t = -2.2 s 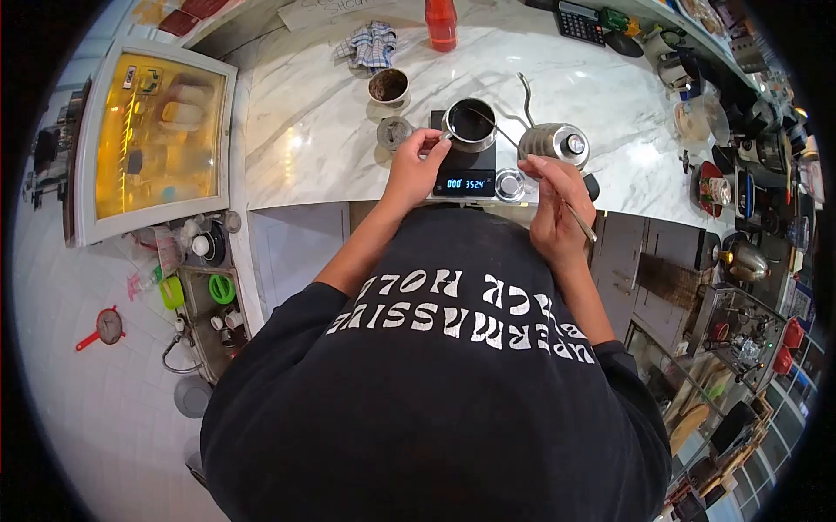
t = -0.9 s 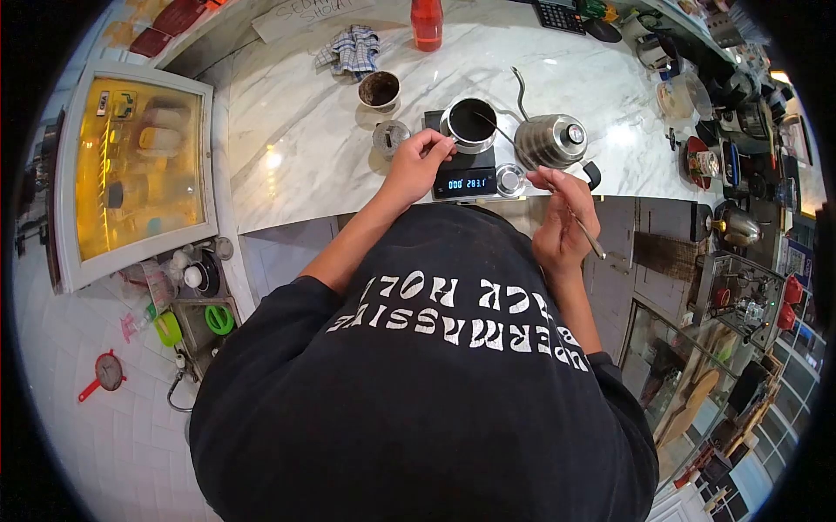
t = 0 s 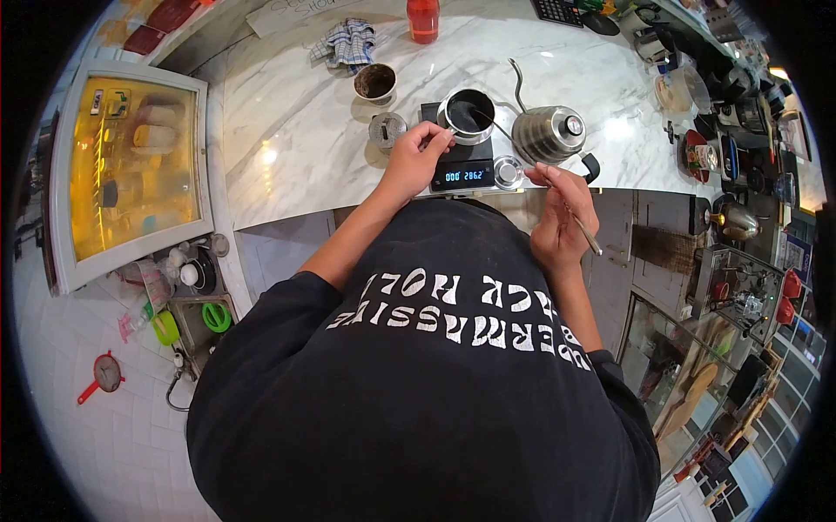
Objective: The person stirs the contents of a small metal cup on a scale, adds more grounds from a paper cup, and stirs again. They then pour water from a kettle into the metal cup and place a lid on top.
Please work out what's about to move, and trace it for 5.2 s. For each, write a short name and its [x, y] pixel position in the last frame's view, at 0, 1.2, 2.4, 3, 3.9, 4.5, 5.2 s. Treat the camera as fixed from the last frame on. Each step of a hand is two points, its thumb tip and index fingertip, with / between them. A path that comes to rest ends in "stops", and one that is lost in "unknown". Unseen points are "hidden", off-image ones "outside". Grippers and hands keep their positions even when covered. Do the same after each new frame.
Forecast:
long metal bar spoon: [533, 166] [520, 155] [520, 158] stops
right hand: [550, 185]/[549, 167] [524, 172]/[523, 155] [527, 176]/[525, 160] [526, 174]/[524, 159] [518, 174]/[514, 158] stops

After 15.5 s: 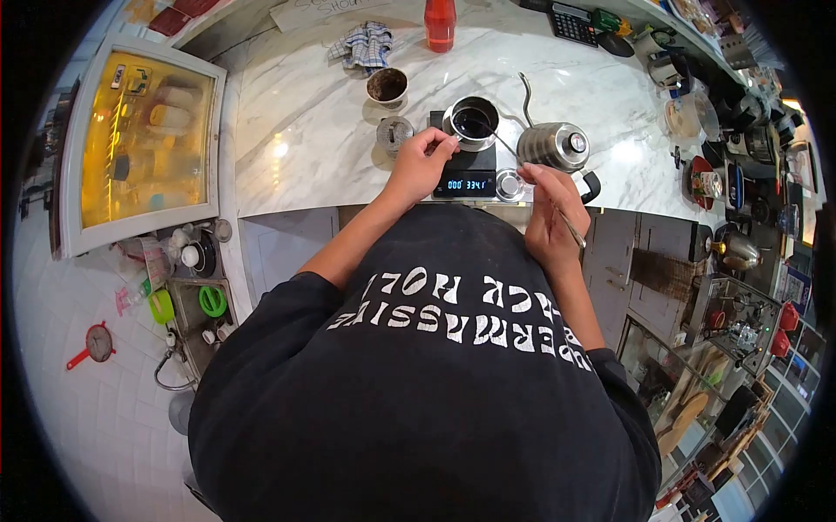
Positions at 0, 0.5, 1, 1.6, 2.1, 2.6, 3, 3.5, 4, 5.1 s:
long metal bar spoon: [525, 166] [537, 161] [549, 153] [556, 163] [558, 162] [558, 160] [558, 161] [558, 164] [552, 160] [552, 153]
right hand: [532, 184]/[532, 167] [541, 175]/[542, 158] [551, 170]/[551, 152] [560, 178]/[560, 163] [564, 176]/[563, 162] [564, 177]/[563, 160] [564, 176]/[563, 160] [561, 177]/[561, 159] [554, 176]/[554, 158] [565, 170]/[565, 156]

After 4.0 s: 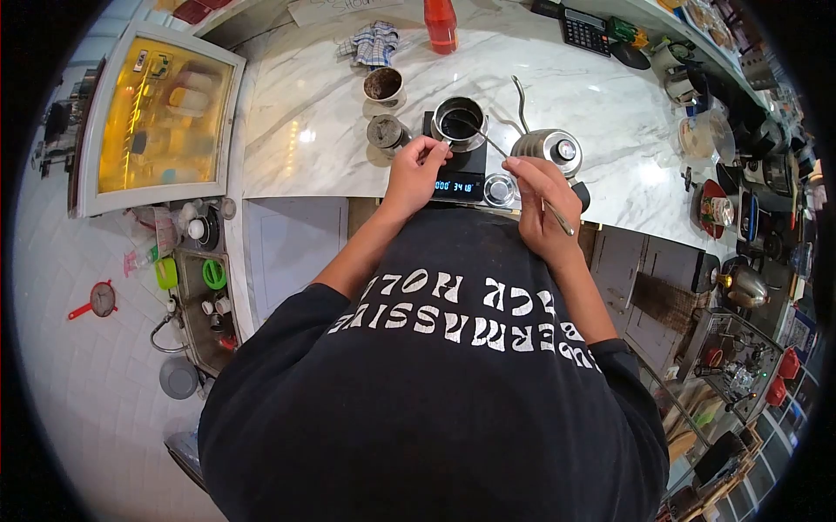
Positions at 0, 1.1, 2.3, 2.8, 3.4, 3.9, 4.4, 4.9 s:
long metal bar spoon: [512, 162] [514, 155] [535, 151] [482, 143] [438, 166] [440, 174] [454, 160] [516, 178]
round metal filter press disc: [384, 130] [384, 130] [384, 130] [384, 130] [384, 130] [387, 134] [391, 104] [454, 113]
left hand: [445, 145]/[447, 152] [439, 144]/[441, 149] [405, 164]/[410, 161] [352, 159]/[358, 158] [342, 140]/[351, 138] [342, 138]/[351, 138] [345, 135]/[354, 135] [357, 133]/[363, 134]
right hand: [517, 179]/[512, 159] [529, 173]/[525, 157] [581, 170]/[576, 146] [531, 159]/[534, 134] [477, 180]/[480, 165] [478, 193]/[479, 180] [505, 199]/[509, 181] [568, 231]/[571, 211]

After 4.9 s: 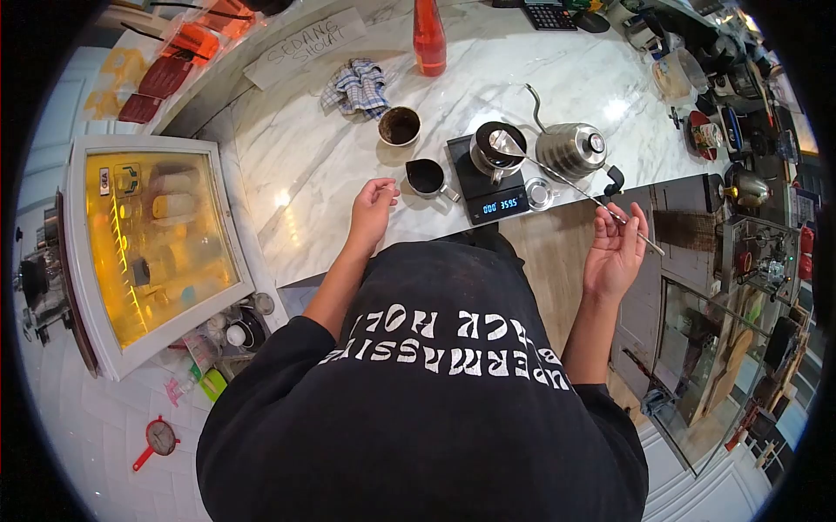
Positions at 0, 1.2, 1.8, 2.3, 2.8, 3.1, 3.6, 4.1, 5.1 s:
long metal bar spoon: [577, 188] [587, 175] [585, 180] [586, 181] [598, 198] [588, 201] [578, 186] [593, 195] [584, 190]
left hand: [392, 185]/[395, 184] [390, 182]/[393, 180] [385, 182]/[388, 180] [375, 189]/[378, 185] [375, 191]/[379, 189] stops
right hand: [637, 223]/[632, 204] [640, 183]/[636, 169] [629, 188]/[632, 168] [638, 194]/[633, 183] [645, 212]/[645, 198] [629, 217]/[632, 198] [622, 201]/[622, 185] [635, 205]/[639, 184] [634, 206]/[633, 190]

